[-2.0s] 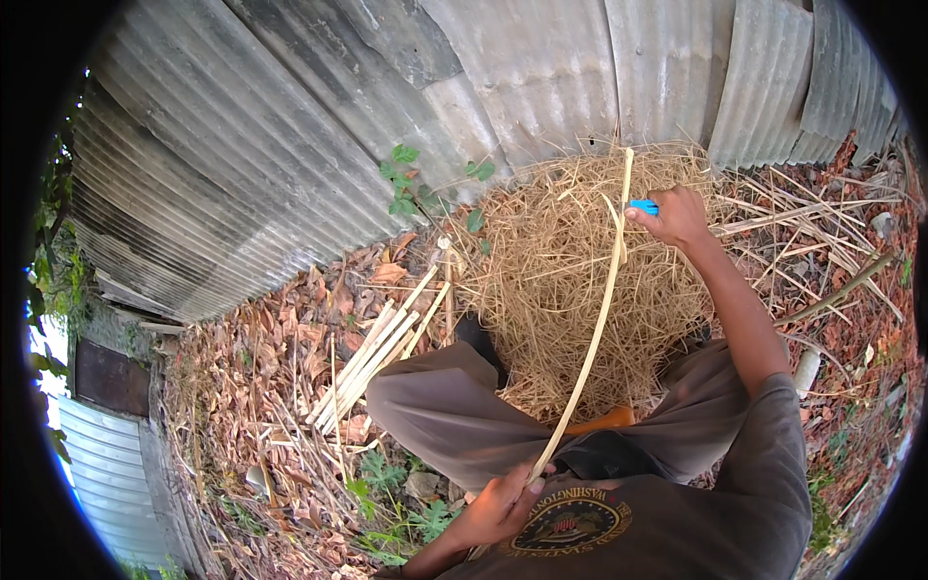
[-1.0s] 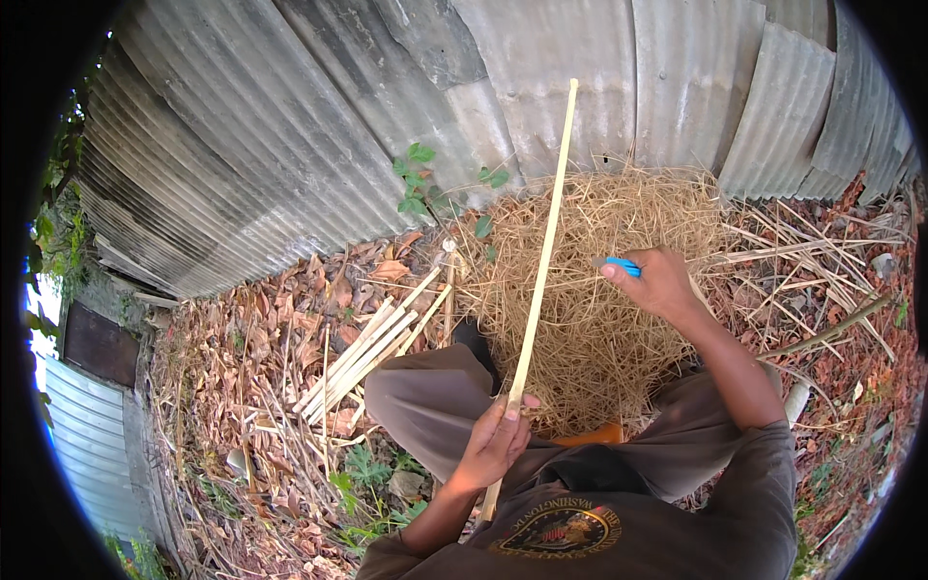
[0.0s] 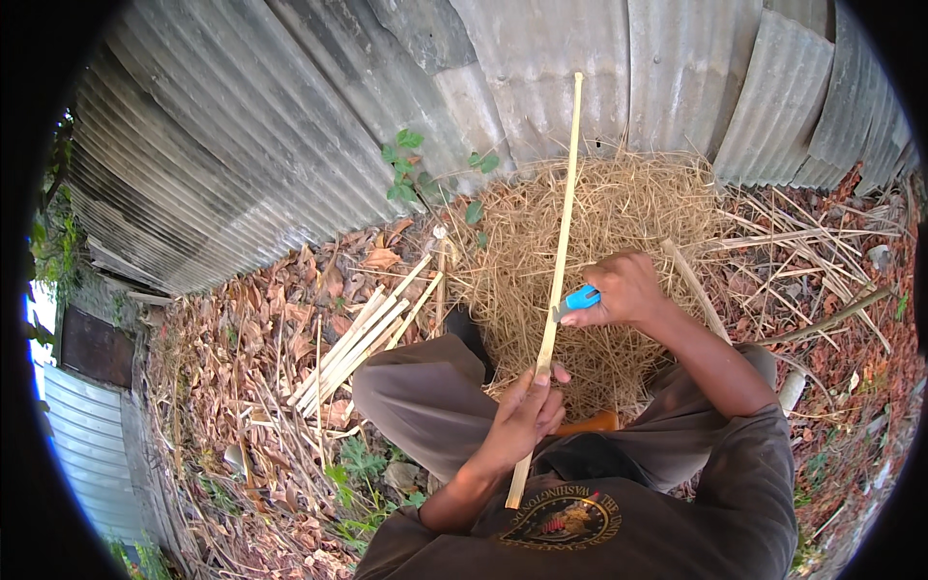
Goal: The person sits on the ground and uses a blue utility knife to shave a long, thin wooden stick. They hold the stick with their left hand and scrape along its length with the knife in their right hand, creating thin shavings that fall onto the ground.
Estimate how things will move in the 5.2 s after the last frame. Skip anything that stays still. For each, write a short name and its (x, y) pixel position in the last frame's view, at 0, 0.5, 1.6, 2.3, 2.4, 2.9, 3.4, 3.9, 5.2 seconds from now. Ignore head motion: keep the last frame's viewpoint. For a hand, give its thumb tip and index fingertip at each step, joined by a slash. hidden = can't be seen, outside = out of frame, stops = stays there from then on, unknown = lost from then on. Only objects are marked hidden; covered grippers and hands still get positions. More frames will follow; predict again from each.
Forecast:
long thin wooden stick: (557, 287) (554, 295) (578, 352) (532, 360) (521, 359) (563, 283) (568, 281) (562, 295) (581, 347)
blue utility knife: (580, 300) (579, 290) (646, 217) (764, 213) (746, 192) (581, 303) (584, 299) (581, 294) (644, 211)
left hand: (540, 372)/(566, 378) (539, 370)/(564, 377) (515, 468)/(541, 477) (449, 504)/(474, 514) (455, 476)/(481, 484) (535, 382)/(562, 387) (555, 378)/(577, 381) (548, 379)/(571, 385) (532, 461)/(546, 469)
right hand: (563, 330)/(608, 295) (562, 317)/(606, 288) (628, 221)/(657, 226) (729, 178)/(742, 208) (732, 178)/(748, 208) (563, 327)/(604, 309) (567, 327)/(612, 303) (565, 324)/(609, 289) (625, 218)/(657, 224)

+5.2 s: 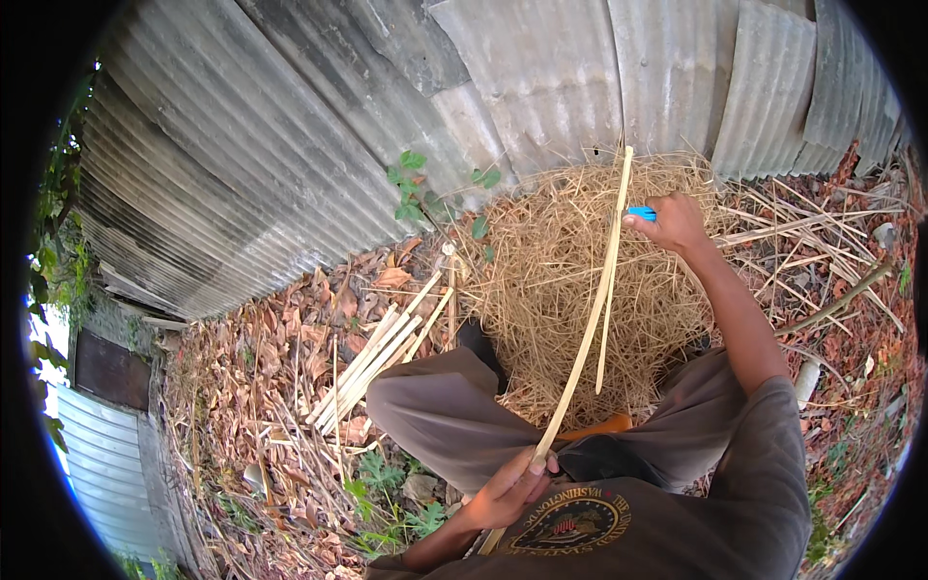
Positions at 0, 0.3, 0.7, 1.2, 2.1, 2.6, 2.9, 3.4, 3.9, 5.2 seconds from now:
long thin wooden stick: (584, 348) (586, 356) (588, 359) (549, 314) (574, 303) (564, 305) (565, 310) (603, 337) (559, 324) (571, 368)
blue utility knife: (641, 213) (648, 203) (661, 193) (686, 165) (630, 224) (582, 335) (581, 325) (642, 211) (578, 308) (671, 193)
left hand: (540, 461)/(555, 468) (533, 479)/(550, 488) (528, 495)/(541, 502) (495, 451)/(520, 458) (558, 392)/(567, 369) (560, 375)/(571, 358) (562, 371)/(575, 365) (574, 406)/(590, 386) (554, 368)/(573, 359) (509, 454)/(537, 451)
right hand: (621, 222)/(655, 225) (632, 204)/(665, 214) (653, 186)/(683, 200) (670, 164)/(683, 195) (601, 236)/(623, 243) (566, 362)/(613, 331) (566, 354)/(612, 317) (610, 229)/(647, 243) (564, 334)/(607, 305) (653, 190)/(688, 210)

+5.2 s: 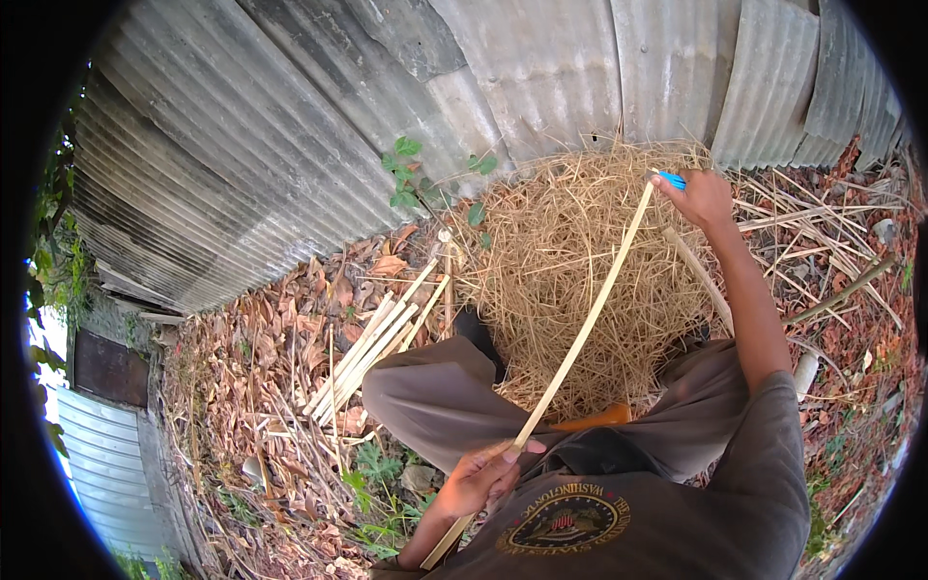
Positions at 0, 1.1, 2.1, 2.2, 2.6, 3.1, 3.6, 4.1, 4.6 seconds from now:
long thin wooden stick: (570, 358) (559, 304) (589, 356) (586, 358) (580, 356) (554, 281) (575, 281) (582, 297) (591, 311)
blue utility knife: (671, 180) (581, 308) (674, 183) (674, 185) (673, 193) (709, 167) (596, 298) (618, 235) (640, 208)
left hand: (507, 447)/(536, 444) (545, 383)/(550, 354) (531, 463)/(543, 437) (526, 464)/(540, 439) (523, 452)/(537, 433) (521, 385)/(542, 376) (555, 343)/(572, 366) (563, 357)/(571, 386) (554, 395)/(557, 424)
right hand: (653, 176)/(688, 197) (565, 328)/(612, 299) (655, 187)/(686, 195) (658, 188)/(689, 193) (660, 199)/(689, 197) (680, 155)/(701, 191) (579, 323)/(622, 293) (593, 264)/(638, 249) (622, 217)/(660, 215)

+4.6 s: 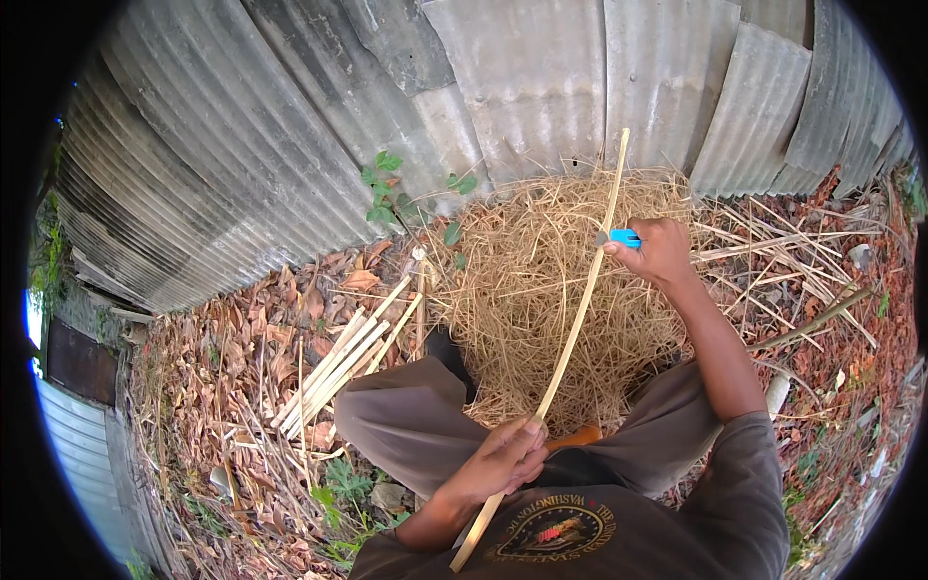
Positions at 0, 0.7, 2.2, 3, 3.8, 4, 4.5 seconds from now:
long thin wooden stick: (571, 341) (507, 349) (550, 343) (551, 379) (535, 310) (540, 319) (539, 331)
blue utility knife: (622, 238) (656, 231) (587, 277) (646, 221) (561, 318) (573, 288) (568, 300)
left hand: (533, 422)/(536, 450) (482, 433)/(486, 454) (533, 417)/(532, 441) (489, 480)/(489, 497) (521, 377)/(528, 401) (528, 381)/(536, 405) (528, 387)/(531, 410)
right hand: (605, 247)/(641, 245) (635, 236)/(664, 249) (565, 304)/(611, 283) (625, 228)/(658, 227) (545, 339)/(582, 316) (554, 305)/(596, 291) (549, 323)/(593, 294)

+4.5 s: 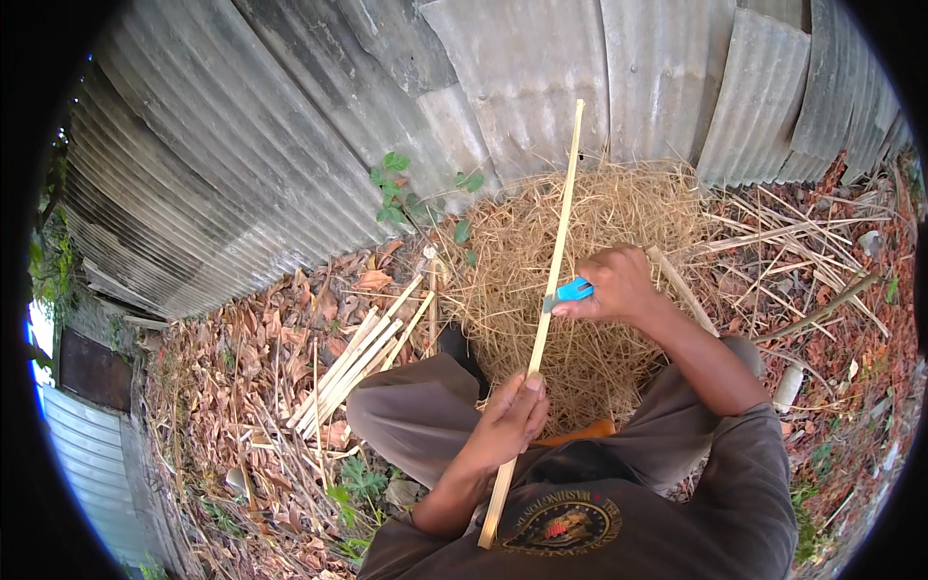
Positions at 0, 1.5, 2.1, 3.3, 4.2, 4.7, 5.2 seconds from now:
long thin wooden stick: (544, 322) (550, 375) (531, 309) (565, 340) (514, 379) (546, 314) (551, 320)
blue utility knife: (573, 291) (654, 204) (573, 314) (608, 244) (739, 189) (563, 336) (573, 311)
left hand: (534, 378)/(538, 401) (494, 471)/(496, 490) (526, 384)/(535, 392) (551, 431)/(547, 442) (470, 491)/(478, 497) (532, 394)/(537, 368) (538, 396)/(542, 364)
right hand: (554, 314)/(598, 285) (638, 208)/(669, 208) (556, 337)/(596, 316) (585, 257)/(627, 252) (725, 167)/(734, 202) (551, 357)/(595, 330) (554, 338)/(602, 306)

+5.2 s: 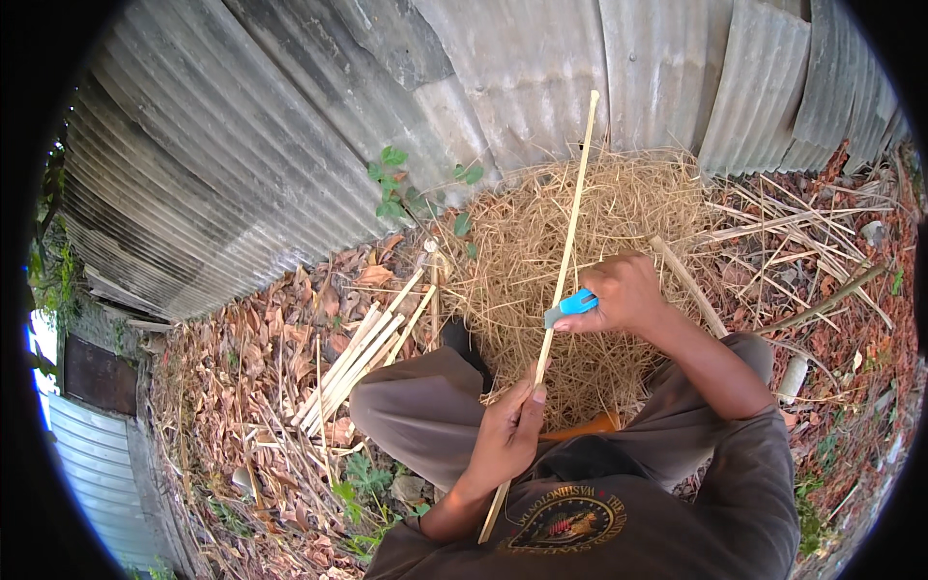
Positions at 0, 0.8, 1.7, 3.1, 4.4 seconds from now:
long thin wooden stick: (552, 315) (568, 349) (519, 314) (525, 265) (539, 304)
blue utility knife: (576, 304) (618, 229) (608, 239) (564, 298) (573, 277)
left hand: (541, 393)/(545, 359) (529, 454)/(532, 418) (506, 422)/(518, 393) (522, 338)/(545, 351) (523, 375)/(536, 404)
right hand: (556, 333)/(605, 299) (596, 237)/(633, 241) (585, 244)/(604, 264) (552, 326)/(587, 291) (550, 301)/(594, 288)

